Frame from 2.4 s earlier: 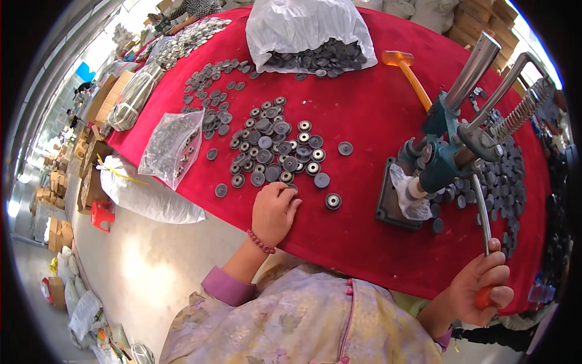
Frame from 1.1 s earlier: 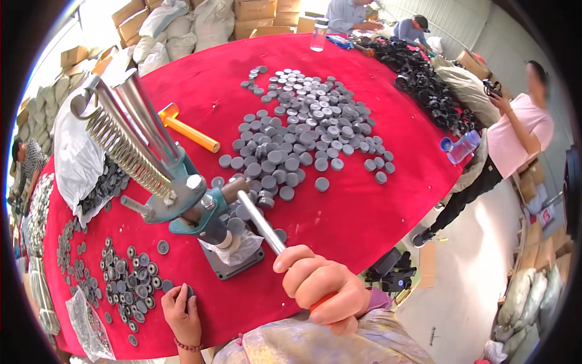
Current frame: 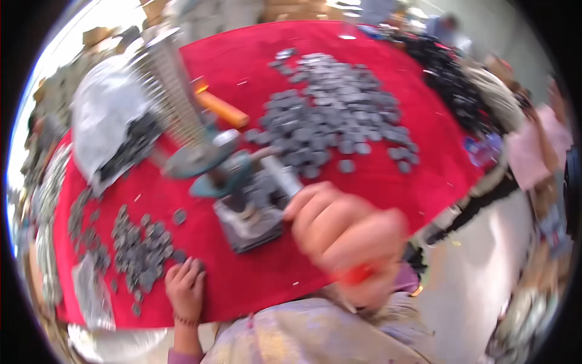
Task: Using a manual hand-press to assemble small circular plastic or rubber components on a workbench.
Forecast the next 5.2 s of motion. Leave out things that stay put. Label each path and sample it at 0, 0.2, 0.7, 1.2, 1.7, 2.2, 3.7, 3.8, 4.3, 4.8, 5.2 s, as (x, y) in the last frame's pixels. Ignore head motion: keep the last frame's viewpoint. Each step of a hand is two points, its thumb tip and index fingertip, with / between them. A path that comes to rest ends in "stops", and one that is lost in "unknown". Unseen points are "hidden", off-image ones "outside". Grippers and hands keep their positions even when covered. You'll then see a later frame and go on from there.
metal press lever with red knob: (298, 193) (257, 146) (249, 139) (252, 199) (292, 215) (298, 216) (254, 139) (244, 170) (291, 214) stops
gray round cap: (199, 267) (208, 256) hidden hidden hidden hidden hidden hidden hidden hidden hidden
gray round cap: (179, 257) (179, 257) (179, 257) (179, 257) (181, 255) (194, 260) hidden hidden hidden hidden hidden
gray disc with metal center: (169, 252) (169, 252) (169, 252) (169, 252) (168, 252) (184, 249) hidden hidden hidden hidden hidden
left hand: (200, 276)/(195, 264) (215, 267)/(195, 238) (247, 223)/(210, 185) (246, 221)/(209, 186) (191, 257)/(175, 250) (200, 262)/(189, 248) (252, 220)/(217, 183) (251, 221)/(214, 185) (182, 236)/(172, 234) (183, 215)/(179, 210) (187, 238)/(183, 221)
right hand: (368, 304)/(332, 262) (339, 58)/(265, 58) (317, 5)/(239, 37) (387, 258)/(321, 205) (369, 291)/(348, 277) (371, 294)/(352, 275) (343, 33)/(265, 38) (392, 133)/(297, 99) (374, 297)/(349, 273) stops

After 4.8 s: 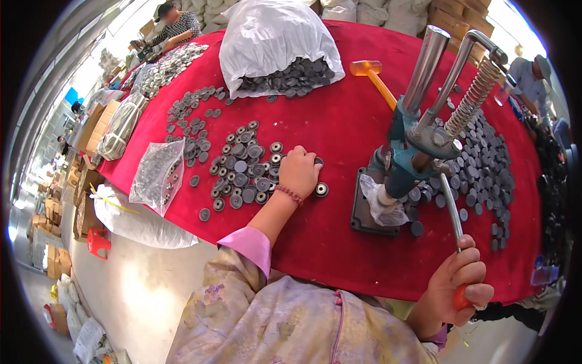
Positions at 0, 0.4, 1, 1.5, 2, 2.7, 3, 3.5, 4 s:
metal press lever with red knob: (457, 227) (458, 228) (457, 228) (460, 229) (480, 151) (459, 230) stops
gray round cap: (318, 162) (320, 172) (323, 189) (324, 189) (373, 200) hidden hidden hidden hidden
gray disc with metal center: (276, 147) (276, 147) (276, 147) (276, 147) (276, 147) (276, 147) (304, 165) (345, 194) (345, 197)
left hand: (316, 165)/(314, 158) (308, 186)/(314, 170) (318, 194)/(322, 183) (322, 199)/(326, 189) (369, 212)/(377, 164) (380, 212)/(379, 163) (294, 157)/(276, 136) (338, 215)/(341, 188) (319, 238)/(327, 224)
right hand: (467, 316)/(464, 293) (469, 315)/(464, 294) (469, 317)/(463, 292) (480, 317)/(471, 295) (545, 109)/(510, 88) (470, 319)/(463, 296) (474, 315)/(464, 291) (473, 317)/(465, 291) (472, 318)/(463, 296)

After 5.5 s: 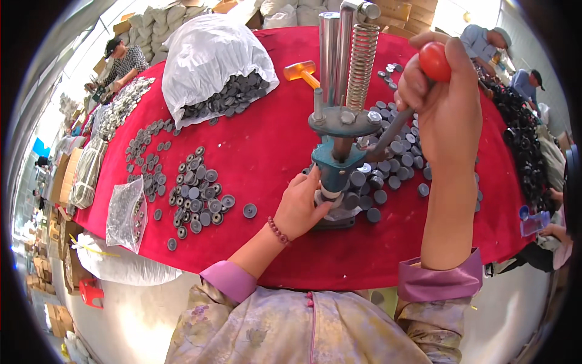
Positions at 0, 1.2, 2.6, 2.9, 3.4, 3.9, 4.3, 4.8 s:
metal press lever with red knob: (402, 116) (399, 207) (416, 186) (399, 101) (398, 105) (409, 160) (399, 184) (402, 192)
gray round cap: (249, 210) (265, 207) (289, 201) (293, 200) hidden hidden hidden hidden
left hand: (327, 205)/(322, 162) (273, 220)/(275, 204) (288, 212)/(289, 201) (292, 209)/(292, 201) (317, 207)/(311, 166) (331, 206)/(312, 160) (333, 203)/(321, 163) (336, 210)/(319, 164)
right hand: (456, 43)/(410, 45) (442, 292)/(423, 273) (434, 278)/(408, 239) (432, 18)/(398, 31) (430, 24)/(393, 34) (497, 175)/(448, 133) (480, 265)/(446, 227) (468, 266)/(446, 244)

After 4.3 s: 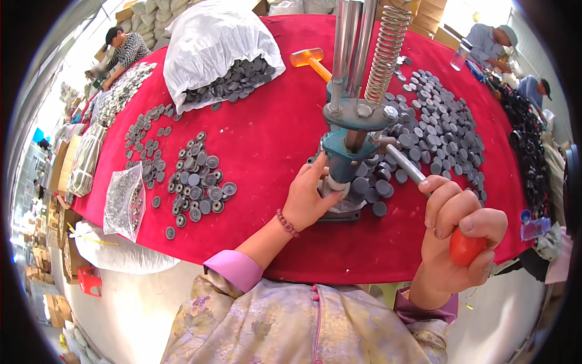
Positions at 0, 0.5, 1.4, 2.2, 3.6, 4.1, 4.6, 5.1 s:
metal press lever with red knob: (420, 179) (420, 188) (413, 204) (414, 203) (428, 120) (422, 116) (429, 169) (411, 205)
gray round cap: hidden hidden (272, 191) (282, 199) stops
gray disc with metal center: hidden hidden (260, 188) (270, 196) stops
gray round cap: hidden hidden hidden (259, 228) (257, 206) hidden hidden hidden
left hand: (340, 194)/(330, 152) (342, 201)/(328, 153) (267, 205)/(267, 185) (261, 233)/(259, 223) (261, 215)/(258, 191) (335, 196)/(325, 148) (339, 195)/(326, 149) (254, 186)/(247, 175)
right hand: (496, 270)/(466, 229) (482, 271)/(462, 246) (448, 291)/(438, 271) (447, 293)/(437, 274) (517, 87)/(463, 60) (495, 58)/(442, 42) (507, 253)/(486, 190) (441, 301)/(433, 272)

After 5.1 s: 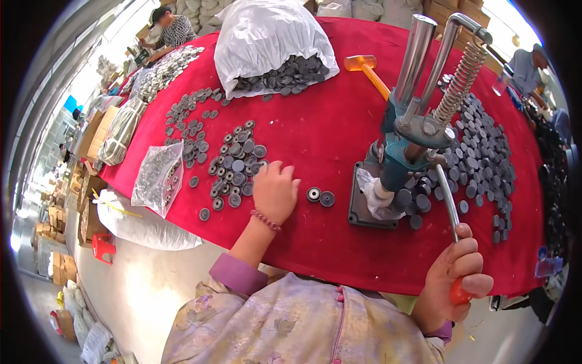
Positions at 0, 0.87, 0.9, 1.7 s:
metal press lever with red knob: (453, 218) (452, 218) (454, 219) (465, 202)
gray round cap: (326, 198) hidden hidden (318, 223)
left hand: (298, 181)/(293, 170) (328, 205)/(337, 194) (330, 204)/(338, 195) (311, 234)/(317, 219)
right hand: (465, 311)/(463, 284) (465, 310)/(463, 281) (465, 310)/(463, 282) (500, 294)/(493, 255)

